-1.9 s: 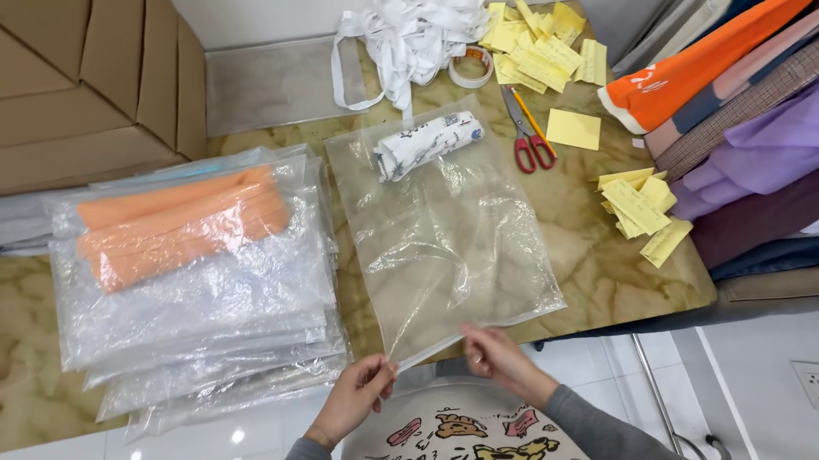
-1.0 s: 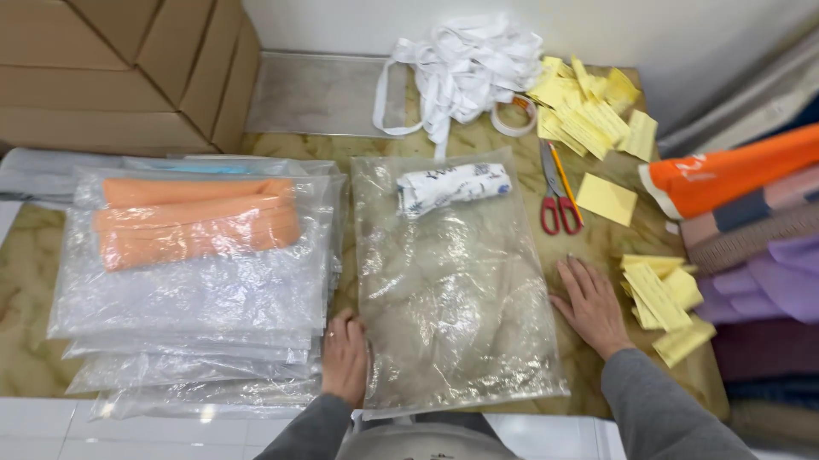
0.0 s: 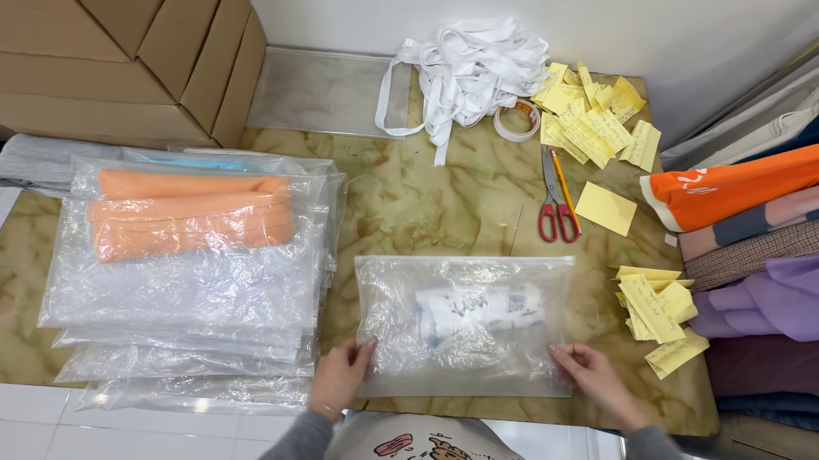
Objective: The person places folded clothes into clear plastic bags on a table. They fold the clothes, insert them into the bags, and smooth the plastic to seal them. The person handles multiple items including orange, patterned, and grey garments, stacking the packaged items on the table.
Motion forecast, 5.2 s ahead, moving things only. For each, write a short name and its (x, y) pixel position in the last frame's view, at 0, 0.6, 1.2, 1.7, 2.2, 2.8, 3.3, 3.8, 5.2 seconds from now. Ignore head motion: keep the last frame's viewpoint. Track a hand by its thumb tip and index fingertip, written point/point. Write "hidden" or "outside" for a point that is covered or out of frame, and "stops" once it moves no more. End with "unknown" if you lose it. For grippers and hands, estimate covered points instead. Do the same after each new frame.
clear plastic zip bag: (463, 326) (463, 317) (464, 317) (480, 254) (465, 308) (468, 310) (464, 306) (464, 304) (469, 312)
white patterned folded garment: (479, 310) (473, 299) (471, 301) (481, 272) (479, 275) (480, 276) (480, 271) (479, 272) (478, 280)
left hand: (375, 343)/(364, 361) (450, 313)/(441, 271) (397, 280)/(357, 262) (381, 232)/(366, 210) (410, 373)/(402, 356) (463, 316)/(450, 269) (465, 314)/(451, 268) (465, 316)/(452, 272) (388, 284)/(386, 291)
right hand: (554, 351)/(559, 360) (471, 305)/(489, 268) (529, 278)/(562, 265) (597, 237)/(600, 229) (549, 370)/(554, 353) (481, 298)/(503, 263) (482, 293)/(504, 261) (481, 294)/(503, 263) (546, 285)/(546, 285)

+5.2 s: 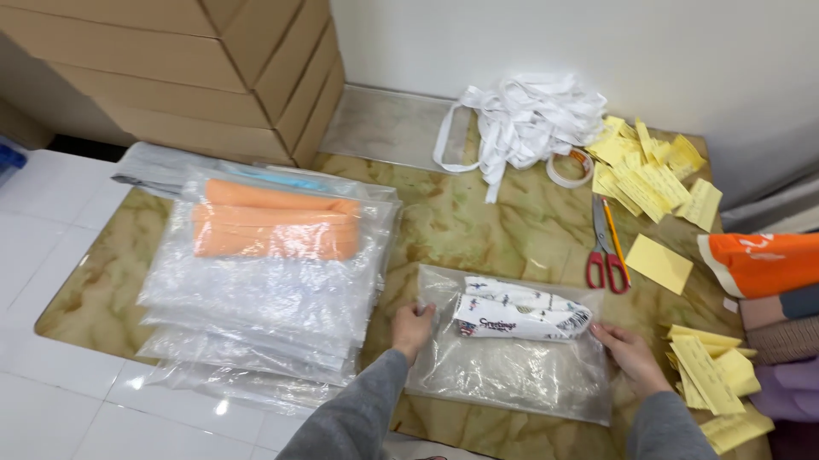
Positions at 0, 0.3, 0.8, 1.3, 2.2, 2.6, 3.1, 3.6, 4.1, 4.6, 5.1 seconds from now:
clear plastic zip bag: (509, 342) (530, 332) (312, 261) (295, 250) (284, 257) (278, 249) stops
white patterned folded garment: (521, 312) (550, 300) (314, 219) (296, 214) (298, 224) (289, 220) stops
clear plastic zip bag: (394, 128) (394, 128) (394, 128) (394, 128) (394, 128) (394, 128) (383, 87) (412, 297) (497, 354) (541, 277) (573, 270)
left hand: (433, 303)/(429, 310) (434, 286)/(415, 302) (190, 206)/(194, 211) (254, 226)/(253, 181) (268, 236)/(253, 187) (306, 219)/(313, 207) (292, 244)/(297, 232) (337, 212)/(374, 217) (457, 335)/(478, 307) (447, 242)/(457, 245) (604, 269)/(576, 243)
right hand: (592, 326)/(591, 326) (634, 326)/(627, 319) (389, 226)/(395, 225) (279, 212)/(296, 180) (358, 193)/(367, 180) (408, 169)/(412, 152) (430, 110)/(422, 108) (434, 386)/(447, 381) (561, 358)/(587, 310) (623, 266)/(633, 263) (629, 240)/(633, 238)

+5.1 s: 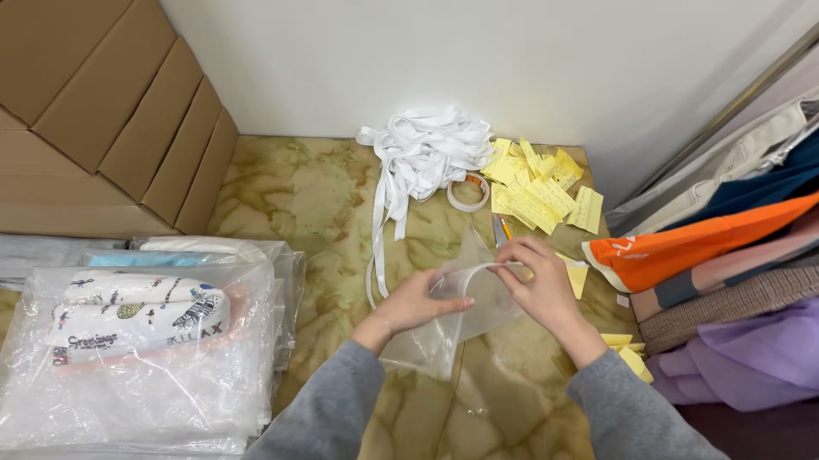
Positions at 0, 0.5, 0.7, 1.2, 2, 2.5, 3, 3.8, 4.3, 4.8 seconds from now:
clear plastic zip bag: (454, 304) (430, 308) (440, 316) (436, 313) (437, 314) (427, 315) stops
left hand: (471, 303)/(456, 275) (362, 194)/(368, 196) (375, 234)/(345, 209) outside/(359, 433) (351, 433)/(351, 433) (531, 447)/(534, 414) (490, 423)/(479, 419) outside/(295, 440) outside (56, 247)/(87, 274)
right hand: (498, 267)/(498, 265) (476, 419)/(465, 415) (470, 427)/(447, 418) (463, 450)/(447, 415) (471, 444)/(469, 425) (544, 443)/(540, 429) (557, 422)/(551, 419) (501, 395)/(486, 378) (191, 343)/(182, 335) (112, 291)/(109, 284)

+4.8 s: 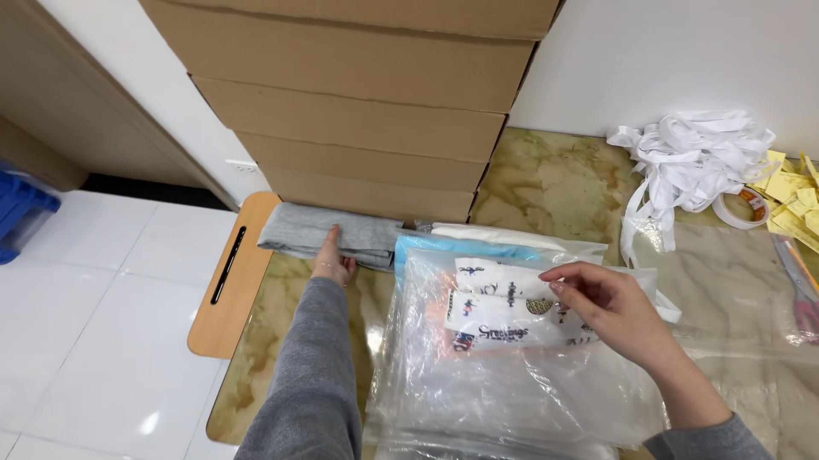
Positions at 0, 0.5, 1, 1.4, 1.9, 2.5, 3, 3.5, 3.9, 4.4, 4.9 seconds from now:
clear plastic zip bag: (736, 339) (736, 339) (736, 339) (736, 339) (763, 342) outside outside (818, 403) (774, 390) (809, 418) (807, 408)
grey folded garment: (333, 235) (272, 255) (731, 382) outside outside outside (723, 324) (700, 265) (692, 272) stops
left hand: (334, 222)/(338, 250) (297, 243)/(265, 242) (750, 380)/(704, 327) outside outside/(742, 447) outside outside unknown
right hand: (556, 289)/(542, 280) (569, 279)/(558, 265) (813, 355)/(709, 321) outside outside outside (768, 321)/(732, 312) (737, 274)/(710, 282) outside outside outside

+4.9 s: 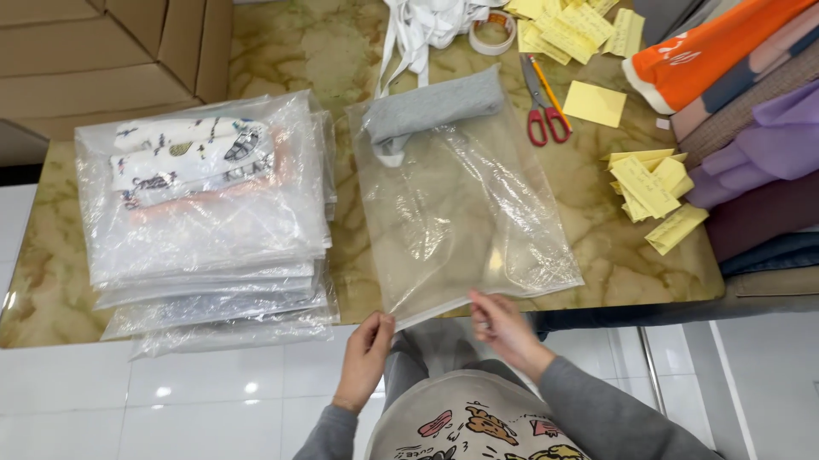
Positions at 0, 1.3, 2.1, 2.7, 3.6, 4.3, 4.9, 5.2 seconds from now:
clear plastic zip bag: (461, 192) (454, 208) (485, 262) (482, 253) (486, 264) (482, 169) (470, 228) (472, 232)
grey folded garment: (433, 106) (433, 106) (483, 239) (483, 230) (485, 241) (470, 168) (466, 195) (470, 206)
left hand: (390, 317)/(386, 341) (374, 259)/(392, 234) (403, 275)/(379, 265) (464, 247)/(450, 207) (403, 223)/(367, 221) (370, 201)/(366, 200) (461, 245)/(444, 200) (466, 262)/(451, 220)
right hand: (472, 296)/(480, 312) (530, 217)/(507, 206) (564, 274)/(589, 239) (493, 239)/(510, 199) (562, 195)/(580, 197) (611, 179)/(607, 163) (492, 221)/(510, 179) (492, 236)/(506, 196)

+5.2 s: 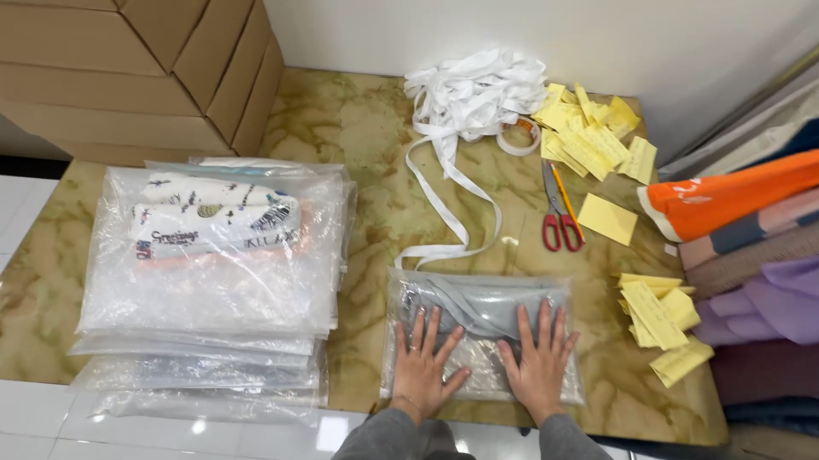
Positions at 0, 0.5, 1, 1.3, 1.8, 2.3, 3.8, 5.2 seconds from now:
clear plastic zip bag: (481, 336) (486, 335) (494, 337) (437, 319) (216, 256) (215, 252) (269, 229) (295, 227)
grey folded garment: (482, 308) (485, 302) (499, 301) (456, 268) (224, 209) (216, 208) (270, 191) (302, 181)
stack of bagged clothes: (205, 351) (205, 351) (205, 351) (205, 351) (205, 351) (205, 351) (239, 306) (247, 304)
left hand: (471, 369)/(463, 323) (432, 331)/(401, 301) (421, 295)/(420, 290) (315, 280)/(323, 273) (99, 211)/(113, 221) (8, 192)/(78, 221) (126, 136)/(123, 151) (234, 199)/(263, 175)
right hand: (500, 342)/(520, 306) (528, 330)/(557, 299) (580, 323)/(581, 314) (565, 286)/(568, 275) (321, 222)/(325, 221) (311, 230)/(357, 225) (345, 237)/(381, 209) (442, 319)/(456, 319)

